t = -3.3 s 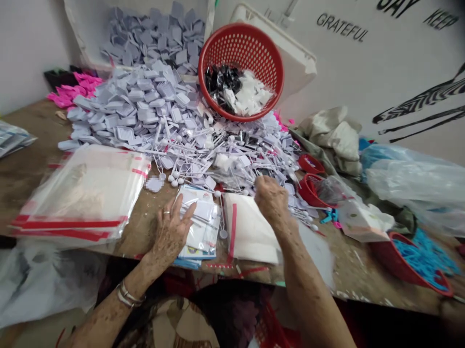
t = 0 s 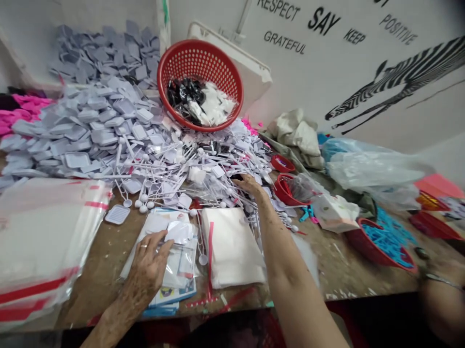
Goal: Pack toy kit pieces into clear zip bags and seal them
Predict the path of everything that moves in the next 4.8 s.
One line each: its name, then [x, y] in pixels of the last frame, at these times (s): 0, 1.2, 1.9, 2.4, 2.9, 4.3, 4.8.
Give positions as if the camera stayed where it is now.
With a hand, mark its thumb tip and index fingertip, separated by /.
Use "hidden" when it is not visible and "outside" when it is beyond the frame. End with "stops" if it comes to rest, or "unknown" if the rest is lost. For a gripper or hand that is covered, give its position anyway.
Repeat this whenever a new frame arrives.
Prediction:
clear self-seal bag with toy kit pieces: [171, 256] [169, 251] [169, 251] [154, 259] [154, 259] [165, 252] [168, 251]
small packet of black pieces: hidden hidden [218, 206] [188, 282] [202, 272] [220, 265] [211, 261]
small white labeled packet: hidden hidden hidden [183, 242] [199, 242] [202, 255] [195, 251]
left hand: [163, 251]/[173, 241] [162, 259]/[175, 242] [182, 250]/[177, 227] [183, 258]/[181, 240] [189, 271]/[187, 251] [193, 278]/[199, 276] [194, 274]/[204, 268]
right hand: [232, 179]/[234, 175] [263, 180]/[266, 177] [233, 218]/[224, 215] [205, 271]/[203, 240] [213, 265]/[214, 258] [215, 256]/[216, 249] [207, 252]/[207, 244]

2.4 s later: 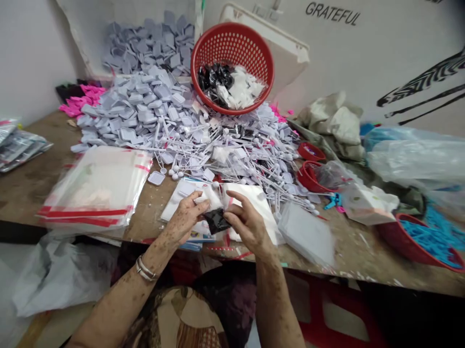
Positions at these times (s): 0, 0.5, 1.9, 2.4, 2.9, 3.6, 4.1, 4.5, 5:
clear self-seal bag with toy kit pieces: [190, 202] [190, 202] [195, 206] [197, 204] [198, 207] stops
small packet of black pieces: [216, 220] [225, 218] [239, 221] [232, 217] [224, 224] [229, 227] [239, 243] [238, 251] [230, 251]
small white labeled packet: [211, 197] [224, 202] [224, 213] [219, 209] [203, 212] [197, 212] [198, 210] [197, 210] [187, 208]
left hand: [214, 200]/[209, 195] [216, 215]/[214, 204] [217, 228]/[221, 228] [218, 224]/[225, 222] [194, 227]/[191, 200] stops
right hand: [229, 213]/[228, 194] [235, 215]/[236, 212] [236, 213]/[237, 210] [230, 209]/[229, 205] [218, 215]/[217, 205] [223, 216]/[220, 208] [221, 227]/[216, 223] [219, 230]/[213, 222] [209, 233]/[201, 221]

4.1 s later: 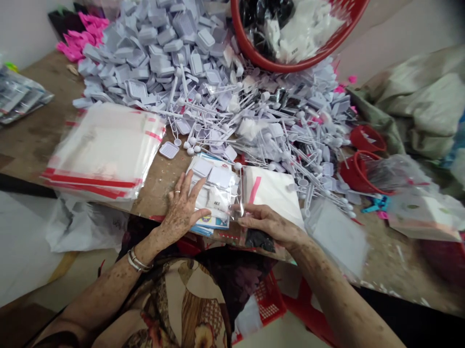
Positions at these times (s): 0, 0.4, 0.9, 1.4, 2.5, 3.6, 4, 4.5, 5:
clear self-seal bag with toy kit pieces: [215, 190] [215, 191] [215, 191] [210, 186] [209, 185] [214, 187] [215, 189] [207, 185] [208, 187]
small packet of black pieces: [259, 239] [257, 247] [248, 247] [275, 234] [238, 199] [217, 198] [216, 198] [208, 195] [208, 195]
small white labeled packet: [219, 201] [218, 201] [207, 198] [199, 200] [199, 200] hidden hidden [196, 187] [202, 190]
red adhesive backing strip: [254, 191] [254, 191] [254, 191] [254, 191] [254, 191] [254, 191] [254, 191] [254, 191] [260, 215]
left hand: [206, 208]/[203, 181] [208, 209]/[202, 180] [208, 211]/[203, 180] [235, 209]/[244, 209] [235, 209]/[249, 204] [206, 205]/[203, 176] [206, 201]/[199, 173] [229, 220]/[236, 199] [217, 231]/[220, 226]
right hand: [240, 218]/[232, 210] [238, 221]/[229, 207] [225, 224]/[216, 206] [288, 232]/[278, 221] [243, 207]/[246, 195] [227, 198]/[233, 199] [227, 198]/[227, 199] [253, 225]/[245, 218] [234, 227]/[230, 238]

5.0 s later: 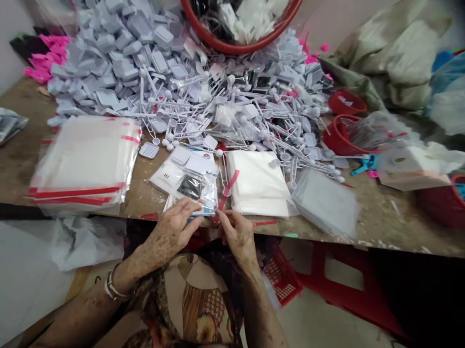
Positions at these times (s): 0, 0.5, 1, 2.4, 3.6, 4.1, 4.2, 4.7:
clear self-seal bag with toy kit pieces: [189, 178] [193, 185] [196, 185] [197, 185] [196, 184] [190, 180] [191, 178] [187, 182]
small packet of black pieces: [190, 186] [194, 193] [199, 193] [200, 194] [199, 193] [186, 190] [182, 186] [175, 186]
small white labeled packet: [167, 177] [171, 188] [181, 184] [180, 181] [178, 180] [176, 170] [179, 165] [162, 167]
red adhesive backing strip: [227, 190] [229, 205] [234, 203] [233, 194] [232, 194] [255, 227] [288, 248] hidden
left hand: [201, 217]/[205, 213] [220, 216]/[211, 231] [227, 221]/[216, 231] [227, 221]/[227, 226] [225, 222]/[223, 229] [192, 213]/[186, 222] [180, 207]/[173, 216] [153, 221]/[156, 200]
right hand: [220, 211]/[219, 223] [226, 218]/[224, 225] [237, 225]/[235, 222] [230, 227]/[225, 228] [230, 226]/[224, 226] [282, 245]/[284, 242] [304, 262]/[305, 261] [290, 270]/[289, 256]

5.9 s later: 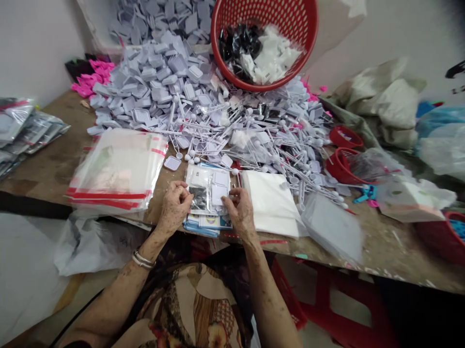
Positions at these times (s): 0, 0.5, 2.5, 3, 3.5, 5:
clear self-seal bag with toy kit pieces: [208, 190] [211, 186] outside outside outside hidden
cartoon sticker sheet: hidden hidden [200, 197] [200, 197] [200, 197] [215, 193]
left hand: [190, 194]/[186, 202] [200, 199]/[209, 183] outside outside [13, 147]/[16, 140] [200, 218]/[206, 213]
right hand: [225, 197]/[227, 193] [225, 199]/[220, 181] unknown

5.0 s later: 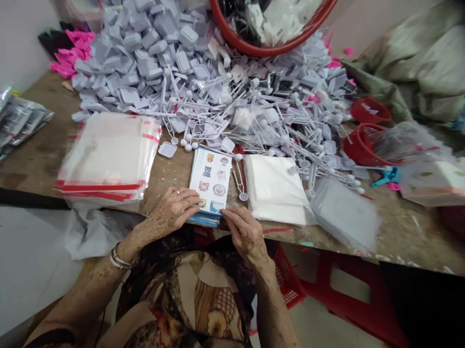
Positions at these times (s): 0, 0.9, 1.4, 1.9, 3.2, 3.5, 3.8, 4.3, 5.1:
left hand: [197, 208]/[203, 203] [195, 205]/[201, 204] [197, 194]/[194, 199] [197, 191]/[192, 192] [206, 204]/[219, 195] stops
right hand: [228, 217]/[218, 211] [227, 214]/[219, 209] [225, 202]/[224, 209] [223, 204]/[217, 200] [291, 204]/[279, 199] [280, 203]/[274, 192] [287, 201]/[274, 195] [296, 207]/[279, 203] [288, 204]/[282, 201]

